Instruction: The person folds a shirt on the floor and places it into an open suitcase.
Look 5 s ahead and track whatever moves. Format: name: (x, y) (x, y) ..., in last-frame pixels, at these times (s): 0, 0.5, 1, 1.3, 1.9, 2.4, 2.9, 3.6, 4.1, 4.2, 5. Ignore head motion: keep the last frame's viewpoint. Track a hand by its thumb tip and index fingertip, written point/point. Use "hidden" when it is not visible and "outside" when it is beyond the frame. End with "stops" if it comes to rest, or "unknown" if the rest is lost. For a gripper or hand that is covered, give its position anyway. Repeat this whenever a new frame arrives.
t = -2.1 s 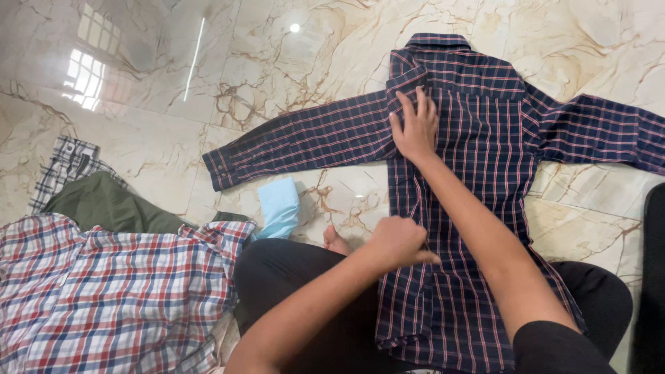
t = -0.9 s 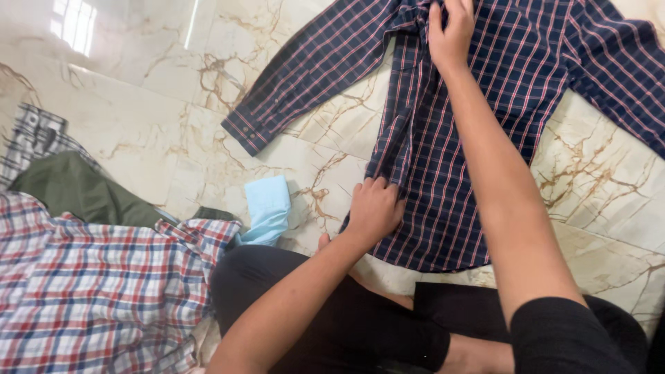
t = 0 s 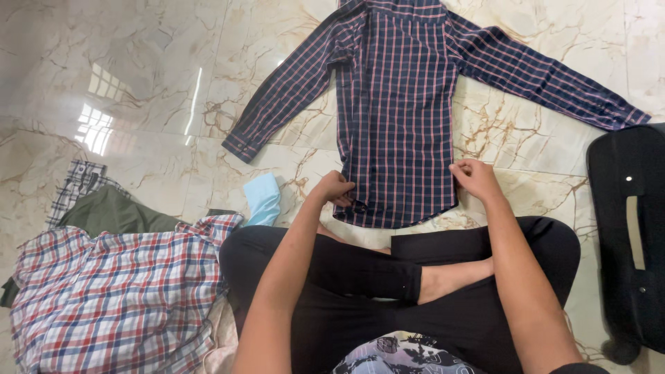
navy plaid long-sleeve shirt: (400, 104) (396, 105) (394, 111) (392, 113) (391, 109) (386, 112) (389, 114) (390, 114) (386, 122) (387, 122) (390, 112)
left hand: (353, 182)/(349, 193) (339, 190)/(333, 196) (335, 205)/(328, 209) (300, 156)/(288, 156) (232, 127)/(223, 125) (331, 132)/(335, 129) (366, 193)/(370, 194) (362, 214)/(359, 182) (365, 228)/(357, 198) (368, 222)/(356, 195) (343, 96)/(313, 88)
right hand: (452, 166)/(456, 163) (443, 191)/(456, 193) (445, 199)/(461, 198) (443, 183)/(459, 196) (440, 183)/(456, 195) (438, 180)/(453, 194) (439, 179)/(451, 191) (438, 193)/(455, 193) (436, 193)/(453, 195) (435, 182)/(450, 186) (433, 163)/(445, 167)

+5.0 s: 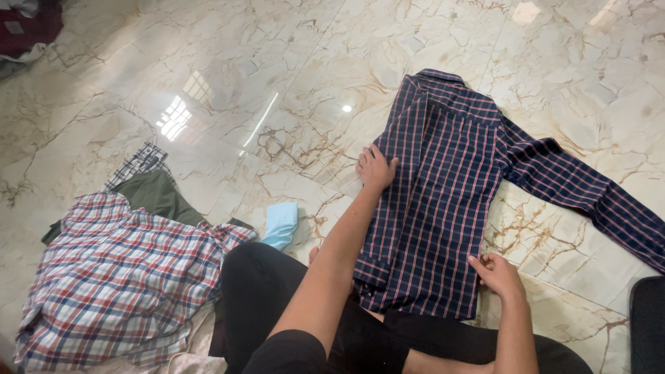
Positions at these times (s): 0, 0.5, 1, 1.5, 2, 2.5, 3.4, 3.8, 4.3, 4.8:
navy plaid long-sleeve shirt: (439, 192) (431, 194) (433, 198) (432, 200) (433, 202) (434, 195) (440, 194) (432, 193) (431, 183) (411, 156)
left hand: (396, 162)/(370, 145) (379, 147)/(376, 150) (385, 152)/(377, 157) (395, 159)/(385, 143) (411, 194)/(396, 168) (401, 222)/(390, 199) (377, 243)/(364, 229) (380, 256)/(362, 242) (358, 221)/(345, 211) (316, 148)/(309, 140)
right hand: (468, 260)/(481, 268) (466, 260)/(478, 268) (465, 260)/(478, 266) (466, 260)/(478, 265) (465, 264)/(480, 264) (468, 261)/(482, 260) (477, 262)/(488, 265) (465, 272)/(480, 277) (464, 273)/(466, 274) (478, 267)/(480, 267)

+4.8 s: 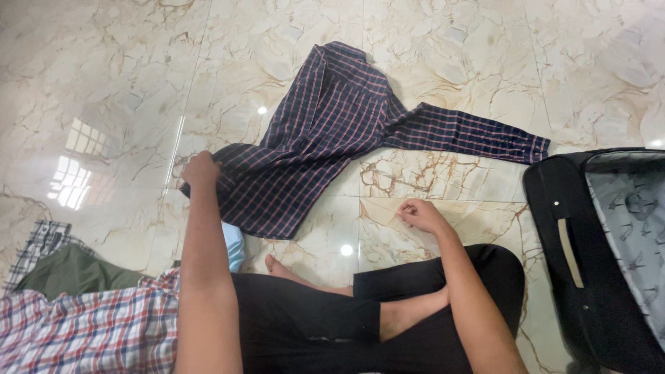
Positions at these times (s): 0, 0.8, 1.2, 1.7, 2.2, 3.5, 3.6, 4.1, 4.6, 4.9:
navy plaid long-sleeve shirt: (312, 140) (304, 127) (296, 131) (310, 157) (316, 165) (346, 144) (352, 144) (357, 136) (346, 144) (344, 149)
left hand: (219, 166)/(208, 161) (287, 194)/(274, 163) (288, 209)/(280, 174) (285, 221)/(291, 205) (233, 180)/(228, 174) (225, 112)/(221, 107) (229, 107)/(225, 102) (281, 199)/(276, 166) (268, 206)/(270, 207) (262, 210)/(264, 210)
right hand: (399, 212)/(401, 211) (497, 159)/(499, 159) (500, 224)/(492, 210) (512, 285)/(508, 279) (509, 237)/(511, 229) (448, 60)/(472, 51) (452, 66)/(473, 56) (474, 178)/(484, 177) (454, 214)/(469, 211) (458, 231)/(470, 218)

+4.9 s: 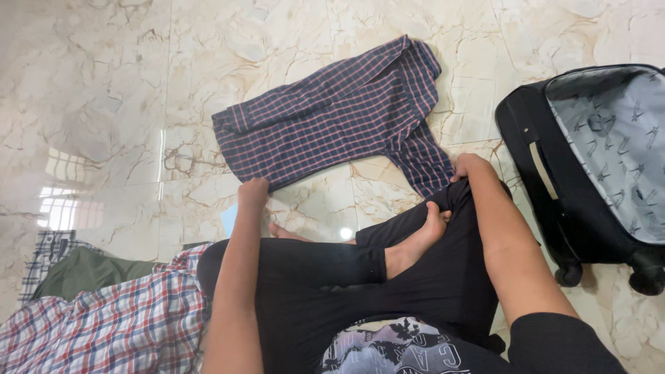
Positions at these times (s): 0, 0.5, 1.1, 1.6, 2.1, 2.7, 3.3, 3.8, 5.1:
navy plaid long-sleeve shirt: (332, 119) (321, 119) (322, 110) (322, 116) (320, 117) (315, 115) (321, 117) (326, 119) (326, 137)
left hand: (261, 188)/(263, 188) (260, 190)/(260, 188) (263, 190)/(261, 186) (261, 191)/(260, 186) (264, 191)/(259, 180) (265, 194)/(260, 179) (259, 184)/(262, 185) (257, 182)/(260, 183) (226, 201)/(215, 196)
right hand: (448, 183)/(458, 170) (490, 211)/(495, 196) (492, 221)/(519, 222) (505, 137)/(521, 134) (501, 113)/(510, 97) (502, 204)/(491, 196) (506, 260)/(491, 251) (483, 292)/(473, 291) (428, 250)/(421, 253)

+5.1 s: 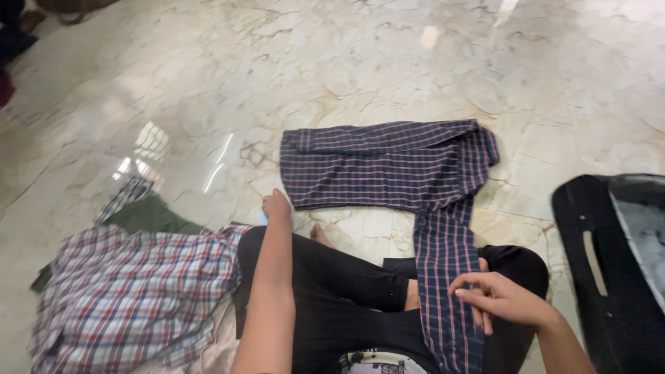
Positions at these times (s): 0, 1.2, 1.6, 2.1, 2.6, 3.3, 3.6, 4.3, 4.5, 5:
navy plaid long-sleeve shirt: (390, 168) (395, 163) (398, 158) (402, 158) (397, 165) (401, 151) (402, 152) (405, 153) (403, 155) (395, 160)
left hand: (283, 200)/(276, 193) (314, 201)/(311, 183) (319, 192)/(318, 180) (317, 211)/(314, 194) (309, 212)/(308, 206) (310, 171)/(306, 164) (312, 156)/(310, 151) (341, 165)/(338, 156) (373, 184)/(372, 167) (373, 206)/(373, 183)
right hand: (459, 293)/(451, 296) (470, 179)/(487, 176) (476, 182)/(478, 181) (485, 190)/(486, 196) (492, 207)/(505, 214) (505, 165)/(507, 175) (497, 148)/(498, 156) (493, 187)/(497, 184) (501, 192)/(503, 193) (481, 173)/(484, 176)

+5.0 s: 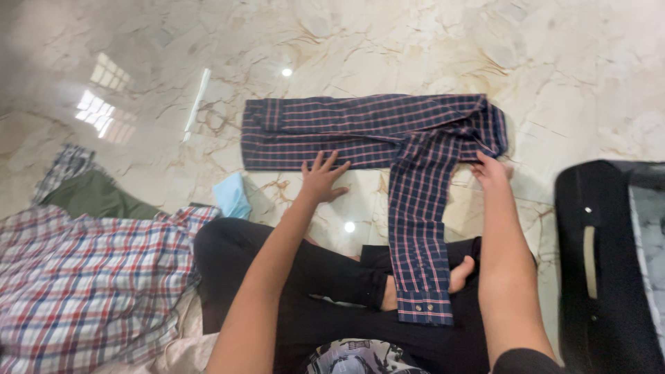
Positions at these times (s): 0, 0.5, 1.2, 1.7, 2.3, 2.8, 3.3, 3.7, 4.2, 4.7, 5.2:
navy plaid long-sleeve shirt: (376, 133) (386, 148) (389, 163) (385, 178) (385, 186) (384, 188) (382, 188) (387, 185) (387, 185) (384, 179) (382, 171)
left hand: (348, 192)/(348, 164) (331, 183)/(336, 170) (326, 194)/(328, 194) (327, 209)/(330, 208) (330, 214)/(332, 212) (407, 285)/(406, 271) (427, 327)/(439, 309) (423, 318)/(437, 298) (414, 307)/(440, 297) (410, 287)/(420, 274) (335, 181)/(336, 181)
right hand: (475, 148)/(478, 151) (478, 165)/(482, 170) (481, 190)/(489, 197) (485, 203)/(516, 212) (456, 220)/(468, 217) (442, 229)/(449, 224) (440, 226)/(445, 221) (440, 224)/(446, 220) (440, 224)/(445, 219) (445, 218)/(451, 214) (457, 220)/(466, 216)

